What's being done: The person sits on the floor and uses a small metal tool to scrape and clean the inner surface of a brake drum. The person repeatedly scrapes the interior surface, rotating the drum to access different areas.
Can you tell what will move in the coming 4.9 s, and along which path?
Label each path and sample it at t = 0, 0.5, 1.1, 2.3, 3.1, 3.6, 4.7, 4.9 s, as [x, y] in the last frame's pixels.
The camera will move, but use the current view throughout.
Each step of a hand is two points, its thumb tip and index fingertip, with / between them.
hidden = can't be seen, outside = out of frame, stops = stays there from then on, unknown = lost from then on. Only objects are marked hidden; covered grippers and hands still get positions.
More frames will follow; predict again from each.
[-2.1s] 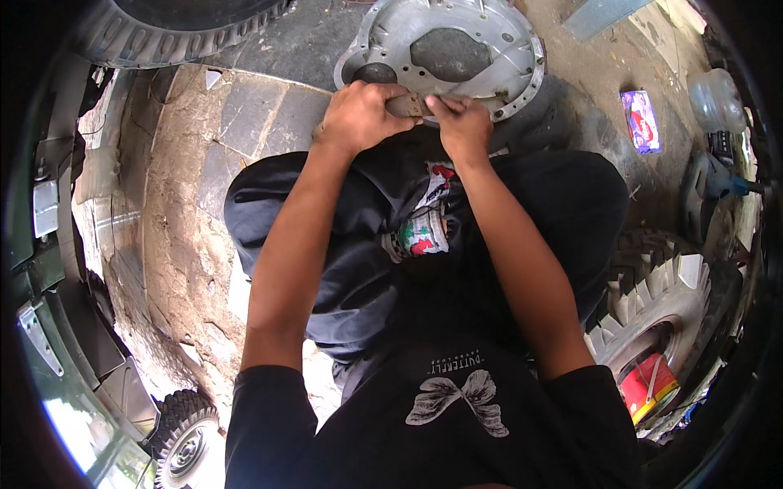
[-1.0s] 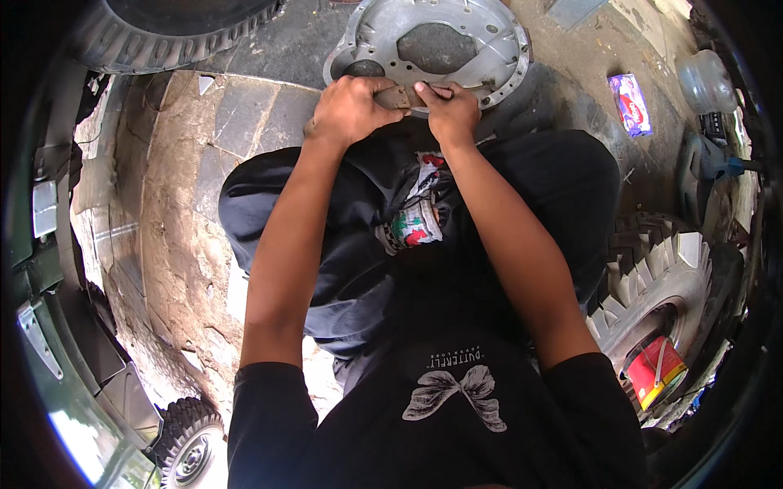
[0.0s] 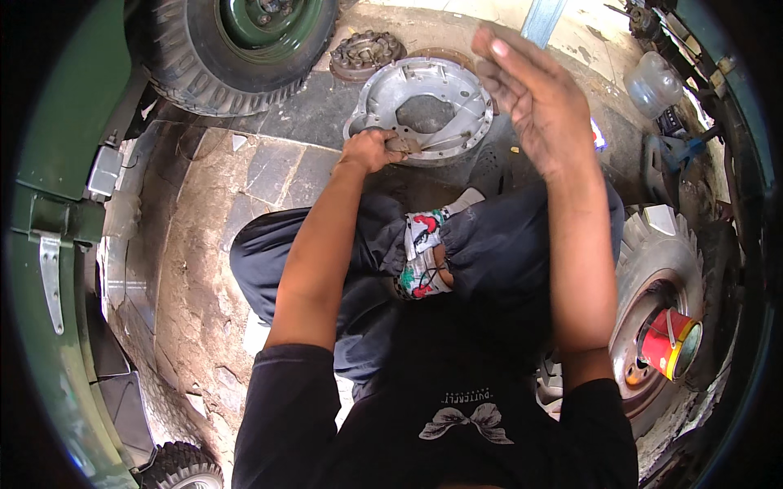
folded piece of sandpaper: [486, 43] [446, 140] [431, 143] [430, 142] stops
left hand: [401, 159]/[392, 136] [406, 164]/[394, 145] [411, 162]/[397, 143] [404, 146]/[404, 144] [404, 144]/[401, 144] [404, 144]/[402, 141] [407, 151]/[405, 145] [407, 150]/[405, 144]
right hand: [491, 45]/[476, 35] [432, 144]/[432, 140] [422, 147]/[418, 141] [417, 146]/[414, 146] [415, 147]/[412, 148] [412, 147]/[410, 146] [411, 148]/[406, 141] [411, 146]/[406, 139]

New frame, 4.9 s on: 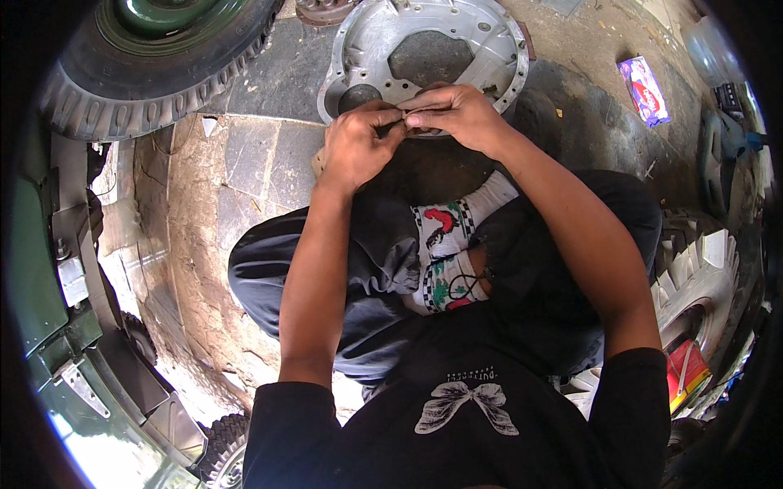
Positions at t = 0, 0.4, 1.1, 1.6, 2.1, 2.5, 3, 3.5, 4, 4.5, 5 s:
rusty flat metal bracket: [389, 128] [397, 122] [400, 125] [400, 125] [396, 126] [397, 124] [399, 124] [391, 130] [391, 106] stops
folded piece of sandpaper: [427, 106] [443, 87] [441, 104] [438, 106] [432, 112] [439, 120] [432, 97] [460, 65] [463, 47] [457, 63] [440, 94]
left hand: [403, 126]/[399, 115] [415, 134]/[401, 105] [412, 141]/[407, 109] [415, 139]/[409, 110] [413, 136]/[405, 112] [413, 136]/[403, 112] [413, 137]/[402, 110] [406, 149]/[389, 119] [409, 122]/[397, 101] [423, 119]/[400, 100] [415, 123]/[399, 101]
right hand: [408, 121]/[401, 107] [424, 94]/[421, 91] [430, 117]/[429, 108] [429, 115]/[426, 105] [428, 119]/[424, 108] [428, 120]/[428, 111] [422, 108]/[424, 98] [443, 78]/[449, 69] [435, 61]/[440, 57] [433, 78]/[438, 70] [419, 92]/[425, 80]

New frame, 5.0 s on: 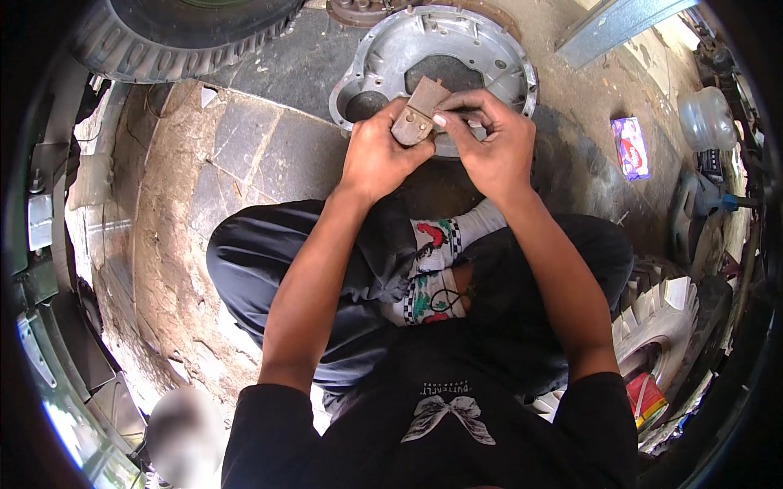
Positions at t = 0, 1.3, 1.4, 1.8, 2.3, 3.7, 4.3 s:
rusty flat metal bracket: [415, 121] [419, 122] [419, 123] [423, 125] [421, 128] [394, 137] [398, 145]
folded piece of sandpaper: [462, 117] [520, 81] [512, 82] [481, 87] [471, 83] [484, 81] [476, 86]
left hand: [429, 139]/[418, 115] [432, 140]/[422, 116] [433, 140]/[423, 116] [437, 144]/[427, 119] [431, 145]/[417, 123] [397, 158]/[380, 134] [397, 166]/[376, 149]
right hand: [444, 110]/[452, 100] [496, 80]/[498, 76] [489, 83]/[490, 77] [456, 94]/[461, 86] [450, 88]/[457, 80] [459, 86]/[461, 81] [453, 94]/[458, 91]

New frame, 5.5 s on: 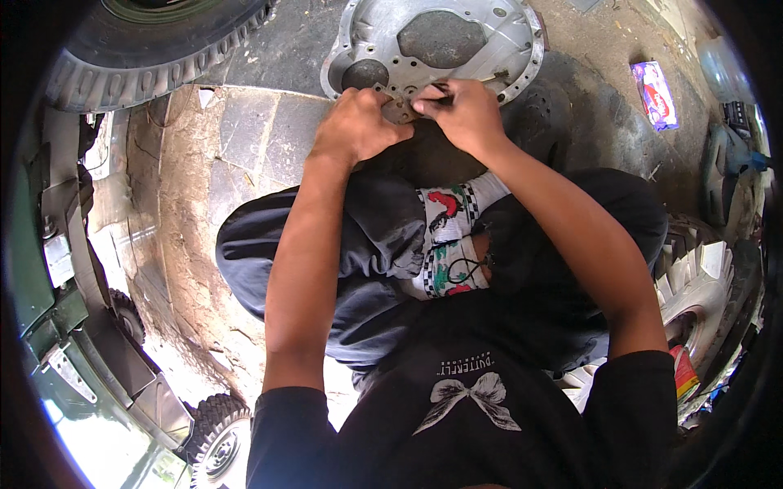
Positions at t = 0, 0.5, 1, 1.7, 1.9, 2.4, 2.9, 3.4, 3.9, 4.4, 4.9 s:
rusty flat metal bracket: [396, 110] [395, 111] [394, 99] [389, 95] [400, 98] [396, 99] [393, 108] [394, 109] [394, 110] [401, 110] [402, 109]
folded piece of sandpaper: [431, 94] [433, 97] [448, 60] [445, 54] [444, 54] [441, 57] [432, 69] [435, 73] stops
left hand: [405, 131]/[383, 106] [403, 133]/[381, 110] [396, 121]/[376, 101] [397, 114]/[379, 95] [406, 114]/[385, 94] [405, 116]/[384, 92] [401, 127]/[377, 106] [406, 128]/[374, 119] [412, 123]/[383, 109] [404, 88]/[399, 78] [399, 90]/[397, 82]
right hand: [416, 105]/[423, 97] [416, 110]/[422, 104] [425, 73]/[430, 69] [421, 68]/[426, 63] [421, 69]/[426, 64] [423, 73]/[428, 67] [423, 82]/[422, 75] [423, 85]/[423, 78] [423, 89]/[416, 80] [415, 85]/[409, 80] [415, 83]/[412, 76]

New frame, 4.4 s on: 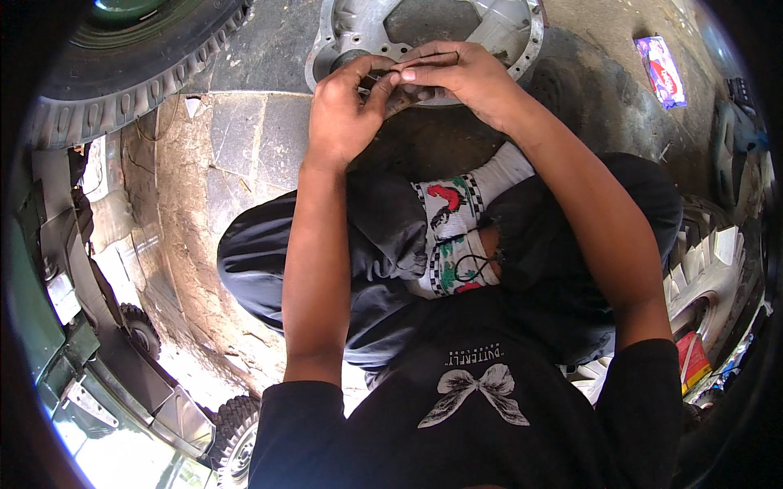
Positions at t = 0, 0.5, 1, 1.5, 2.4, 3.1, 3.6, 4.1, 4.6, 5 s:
folded piece of sandpaper: [429, 59] [431, 58] [429, 57] [427, 66] [426, 59] [423, 67] [444, 53] [429, 74] [427, 78] [425, 64]
left hand: [395, 77]/[389, 67] [390, 79]/[388, 70] [393, 80]/[387, 75] [397, 82]/[388, 77] [388, 78]/[387, 73] [391, 75]/[382, 73] [409, 99]/[394, 76] [410, 108]/[384, 80] [404, 112]/[380, 81] [410, 108]/[383, 83]
right hand: [407, 73]/[400, 68] [407, 70]/[404, 63] [406, 70]/[402, 60] [407, 77]/[403, 65] [404, 78]/[398, 65] [397, 85]/[399, 67] [418, 60]/[415, 58] [412, 86]/[421, 77] [411, 88]/[421, 77] [411, 78]/[419, 68]

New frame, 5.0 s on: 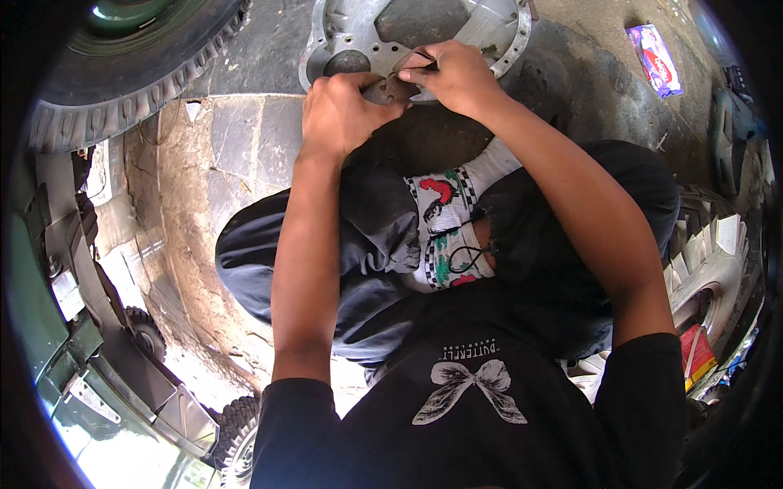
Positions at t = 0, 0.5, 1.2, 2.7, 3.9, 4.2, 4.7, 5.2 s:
folded piece of sandpaper: [416, 61] [417, 65] [405, 73] [419, 82] [417, 76] [430, 78] [411, 70] [414, 86]
left hand: [401, 104]/[375, 81] [401, 115]/[371, 86] [384, 114]/[362, 88] [386, 116]/[364, 87] [387, 117]/[363, 90] [388, 116]/[361, 90] [389, 118]/[364, 90] [384, 115]/[360, 87]
right hand: [402, 75]/[410, 66] [402, 76]/[406, 66] [394, 84]/[399, 69] [400, 90]/[404, 78] [398, 87]/[407, 80] [407, 89]/[418, 77] [410, 77]/[403, 62] [422, 87]/[406, 76]

